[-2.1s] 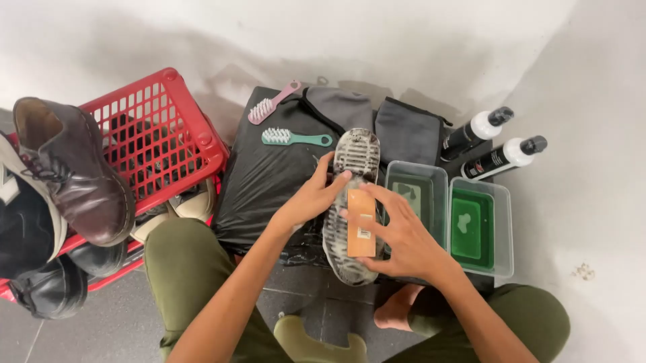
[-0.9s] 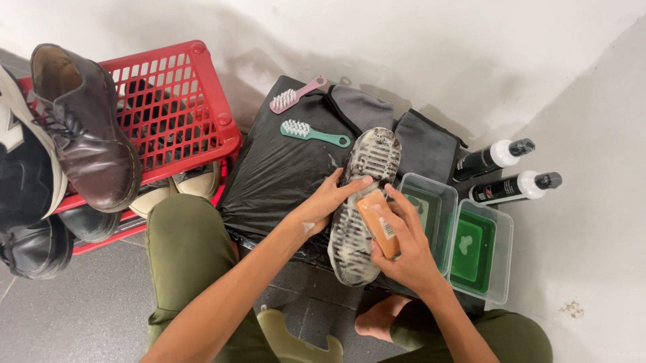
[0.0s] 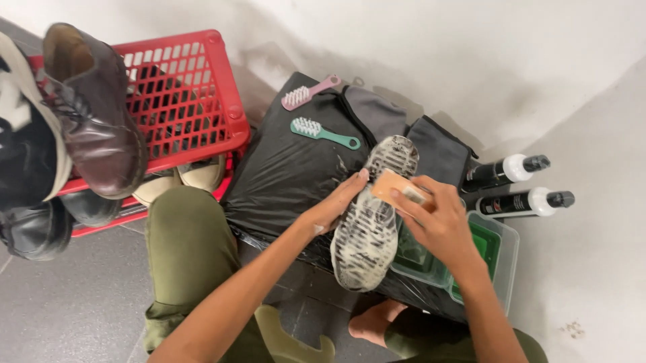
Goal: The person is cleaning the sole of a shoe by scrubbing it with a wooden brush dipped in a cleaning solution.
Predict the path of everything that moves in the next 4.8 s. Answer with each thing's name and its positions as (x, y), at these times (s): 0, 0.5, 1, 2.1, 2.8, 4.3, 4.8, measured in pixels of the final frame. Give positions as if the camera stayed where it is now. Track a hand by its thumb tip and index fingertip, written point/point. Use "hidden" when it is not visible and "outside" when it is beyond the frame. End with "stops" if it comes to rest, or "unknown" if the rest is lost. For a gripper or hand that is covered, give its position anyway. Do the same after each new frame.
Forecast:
shoe with soapy ridged sole: (372, 214) (379, 209) (381, 211) (383, 212) (374, 220) (383, 209) (392, 213)
wooden scrub brush: (403, 194) (412, 183) (402, 195) (408, 199) (416, 220) (403, 228) (401, 208)
left hand: (389, 162)/(377, 166) (403, 170)/(388, 174) (399, 162)/(382, 173) (393, 182)/(400, 170) (374, 172)/(384, 174) (408, 161)/(383, 170) (416, 164)/(391, 174)
right hand: (401, 208)/(392, 194) (410, 193)/(405, 180) (403, 206)/(393, 198) (406, 213)/(401, 196) (398, 225)/(420, 205) (387, 231)/(407, 217) (387, 223)/(401, 197)

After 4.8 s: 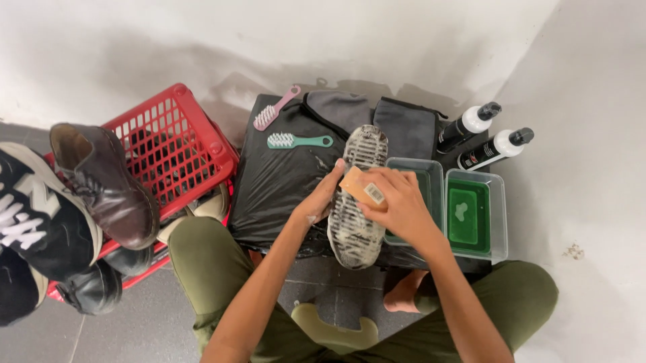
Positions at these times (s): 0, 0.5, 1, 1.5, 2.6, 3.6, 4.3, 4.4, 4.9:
shoe with soapy ridged sole: (359, 197) (357, 199) (354, 195) (350, 195) (357, 193) (348, 187) (350, 189) stops
wooden scrub brush: (366, 191) (359, 194) (374, 187) (359, 199) (360, 201) (356, 211) (347, 224) (352, 226) (356, 209)
left hand: (359, 152)/(356, 162) (361, 164)/(355, 166) (351, 147)/(350, 154) (338, 143)/(350, 160) (340, 142)/(343, 157) (340, 135)/(345, 147) (340, 151)/(330, 152) (344, 159)/(333, 154) (347, 172)/(335, 151)
right hand: (360, 206)/(363, 181) (352, 205)/(353, 192) (369, 200)/(370, 185) (354, 211)/(353, 200) (355, 208)/(356, 201) (351, 219)/(348, 210) (340, 235)/(345, 225) (345, 236)/(347, 226) (350, 218)/(346, 204)

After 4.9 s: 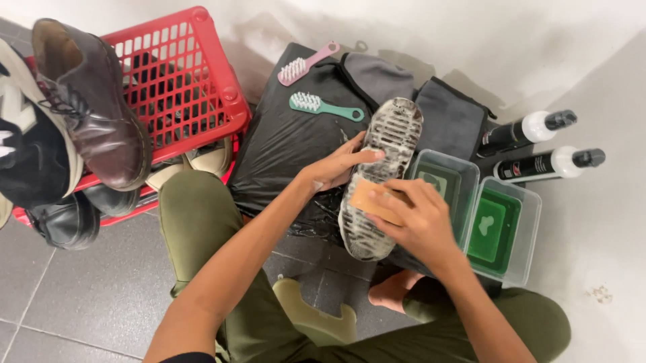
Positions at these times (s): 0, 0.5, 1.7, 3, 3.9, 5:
wooden scrub brush: (382, 203) (367, 219) (374, 212) (401, 160) (429, 136) (434, 132)
left hand: (379, 157)/(363, 129) (370, 178)/(374, 133) (364, 152)/(369, 132) (388, 154)/(385, 138) (386, 148)/(376, 137) (393, 144)/(381, 136)
right hand: (371, 212)/(372, 196) (359, 228)/(356, 218) (367, 222)/(366, 210) (392, 169)/(390, 156) (417, 147)/(427, 127) (440, 152)/(447, 140)

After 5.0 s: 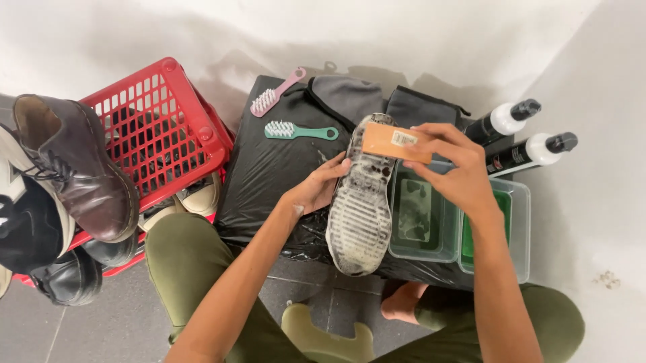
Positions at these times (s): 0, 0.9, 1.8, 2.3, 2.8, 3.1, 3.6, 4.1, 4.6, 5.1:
wooden scrub brush: (397, 143) (382, 151) (379, 171) (376, 178) (376, 186) (384, 193) (370, 199) (374, 207) (378, 211) (396, 186)
left hand: (357, 161)/(352, 151) (356, 162)/(352, 151) (347, 158)/(347, 152) (348, 153)/(353, 147) (346, 160)/(345, 153) (345, 161)/(348, 151) (347, 158)/(349, 152) (356, 164)/(355, 150) (354, 168)/(359, 150) (366, 163)/(363, 136)
right hand: (406, 161)/(409, 149) (397, 171)/(389, 160) (396, 188)/(389, 179) (394, 195)/(382, 185) (389, 203)/(378, 191) (398, 209)/(389, 198) (378, 219)/(378, 207) (383, 226)/(383, 214) (384, 230)/(388, 215) (397, 202)/(396, 181)

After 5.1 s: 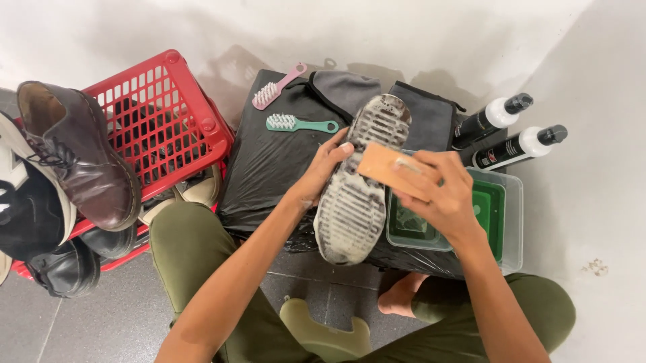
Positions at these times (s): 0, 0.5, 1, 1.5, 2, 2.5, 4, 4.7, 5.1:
wooden scrub brush: (396, 170) (424, 139) (402, 132) (386, 126) (391, 142) (388, 141) (373, 184) (371, 194) (366, 198)
left hand: (368, 143)/(364, 123) (364, 159)/(364, 119) (364, 155)/(359, 124) (362, 149)/(353, 130) (359, 149)/(350, 138) (349, 161)/(354, 137) (356, 136)/(351, 130) (358, 142)/(354, 133) (348, 143)/(348, 135)
right hand: (396, 185)/(395, 166) (422, 159)/(416, 135) (405, 149)/(395, 126) (392, 143)/(378, 122) (397, 163)/(383, 143) (390, 161)/(380, 142) (378, 202)/(371, 186) (372, 208)/(369, 197) (367, 213)/(371, 200)

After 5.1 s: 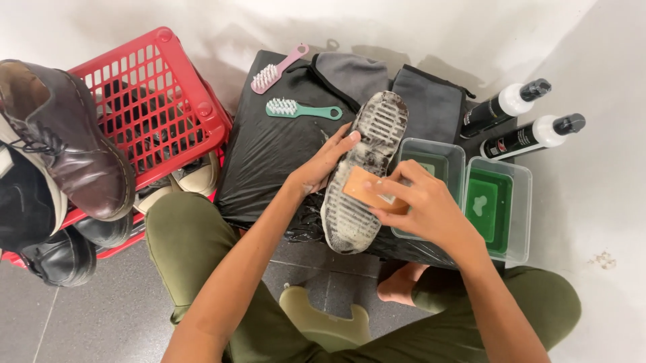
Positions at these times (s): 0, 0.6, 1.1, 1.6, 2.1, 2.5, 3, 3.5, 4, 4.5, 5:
shoe with soapy ridged sole: (364, 172) (367, 171) (366, 171) (365, 171) (365, 172) (362, 174) (357, 169) (355, 165) (352, 160) (353, 147) (353, 152)
wooden scrub brush: (376, 192) (365, 191) (358, 200) (363, 212) (374, 166) (385, 163) (380, 170) (373, 178) (366, 194) (372, 186) (365, 173)
right hand: (375, 206)/(380, 194) (363, 205)/(367, 193) (355, 218)/(362, 204) (361, 226)/(372, 216) (373, 178)/(365, 160) (381, 175)/(377, 157) (377, 181)/(371, 166) (372, 189)/(361, 180) (363, 204)/(357, 193) (369, 194)/(371, 172) (361, 184)/(363, 155)

